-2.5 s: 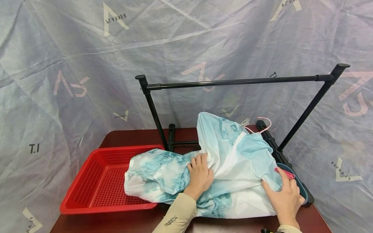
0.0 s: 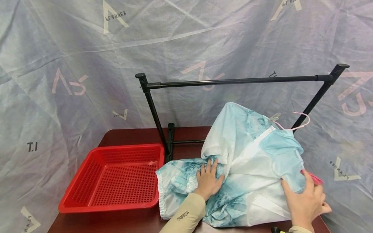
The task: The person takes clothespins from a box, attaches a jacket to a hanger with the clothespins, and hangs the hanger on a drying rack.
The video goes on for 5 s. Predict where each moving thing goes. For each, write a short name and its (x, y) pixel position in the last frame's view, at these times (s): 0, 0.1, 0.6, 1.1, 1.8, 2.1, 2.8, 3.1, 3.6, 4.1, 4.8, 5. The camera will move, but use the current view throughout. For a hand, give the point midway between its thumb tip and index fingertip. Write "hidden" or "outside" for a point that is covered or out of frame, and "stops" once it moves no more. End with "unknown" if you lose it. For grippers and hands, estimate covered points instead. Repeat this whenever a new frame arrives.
blue and white jacket: (248, 170) (248, 170) (251, 168) (252, 166) (253, 164) (253, 164) (251, 162) (249, 161) (246, 162) (244, 163) (241, 164) (240, 165)
pink hanger: (288, 130) (289, 130) (294, 128) (300, 125) (305, 122) (306, 120) (301, 115) (297, 113) (291, 112) (287, 112) (283, 113) (282, 113)
pink clothespin: (312, 177) (313, 177) (319, 176) (324, 175) (329, 171) (331, 171) (329, 163) (327, 161) (321, 157) (317, 157) stops
right hand: (296, 177) (296, 176) (302, 175) (306, 172) (310, 169) (312, 167) (312, 161) (311, 159) (309, 158) (311, 158) (314, 161) (314, 161)

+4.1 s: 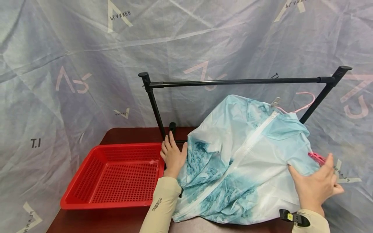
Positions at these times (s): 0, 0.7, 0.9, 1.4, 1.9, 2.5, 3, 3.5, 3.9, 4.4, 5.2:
blue and white jacket: (245, 163) (242, 164) (241, 165) (239, 167) (235, 171) (232, 173) (231, 175) (231, 176) stops
pink hanger: (289, 113) (285, 114) (284, 114) (278, 116) (267, 120) (259, 123) (255, 125) (252, 127) (249, 128) (244, 129) (243, 130)
pink clothespin: (318, 159) (316, 159) (315, 159) (310, 159) (302, 160) (294, 161) (291, 161) (289, 161) (285, 162) (283, 162) (282, 161)
left hand: (179, 137) (172, 136) (170, 135) (164, 131) (158, 125) (156, 125) (155, 123) (156, 121) (160, 120) stops
right hand: (312, 160) (315, 162) (315, 163) (309, 163) (298, 164) (291, 166) (286, 166) (284, 165) (285, 163) stops

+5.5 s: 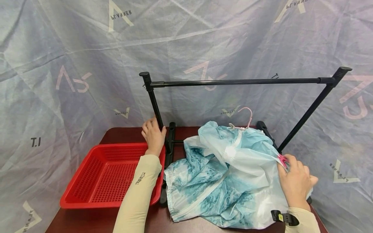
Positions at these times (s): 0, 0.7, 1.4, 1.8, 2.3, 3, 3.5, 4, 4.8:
blue and white jacket: (229, 177) (230, 173) (231, 169) (231, 167) (232, 165) (231, 162) (230, 160) stops
pink hanger: (245, 128) (249, 120) (252, 114) (253, 112) (253, 109) (252, 105) (250, 101) (248, 99) (246, 100)
pink clothespin: (283, 161) (288, 157) (290, 153) (291, 152) (292, 149) (293, 145) (291, 141) (289, 138) (286, 137)
right hand: (284, 160) (289, 157) (292, 152) (293, 151) (293, 148) (295, 144) (293, 139) (291, 137) (288, 135)

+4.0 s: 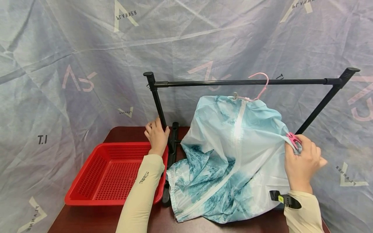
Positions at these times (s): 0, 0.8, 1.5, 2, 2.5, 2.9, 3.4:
pink clothespin: (294, 140) (290, 139) (287, 141) stops
right hand: (296, 138) (292, 137) (288, 139) (288, 139) stops

